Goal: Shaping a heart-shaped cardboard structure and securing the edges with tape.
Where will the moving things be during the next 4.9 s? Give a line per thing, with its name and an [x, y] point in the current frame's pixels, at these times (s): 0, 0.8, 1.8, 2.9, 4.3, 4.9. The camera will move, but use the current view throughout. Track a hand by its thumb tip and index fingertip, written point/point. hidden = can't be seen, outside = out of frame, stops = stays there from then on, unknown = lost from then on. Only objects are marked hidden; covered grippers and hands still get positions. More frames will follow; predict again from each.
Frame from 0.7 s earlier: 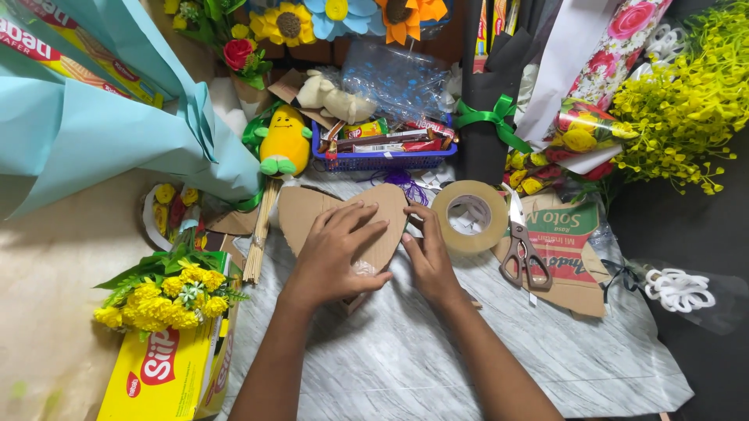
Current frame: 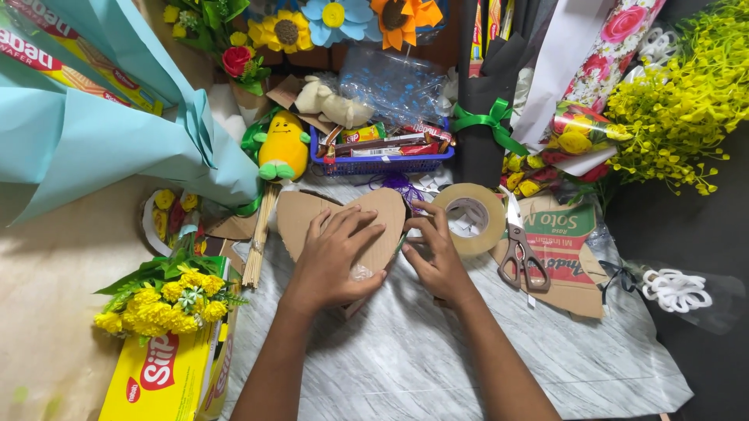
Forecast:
heart-shaped cardboard box: [344, 242] [345, 242] [344, 243] [352, 242] [352, 230] [347, 226]
left hand: [385, 276]/[384, 228] [385, 280]/[386, 231] [386, 281]/[386, 233] [388, 283]/[382, 224] [387, 276]/[389, 237] [393, 248]/[394, 185]
right hand: [402, 243]/[402, 230] [401, 253]/[401, 247] [392, 265]/[394, 262] [376, 288]/[409, 206] [376, 276]/[418, 193] [374, 268]/[416, 195]

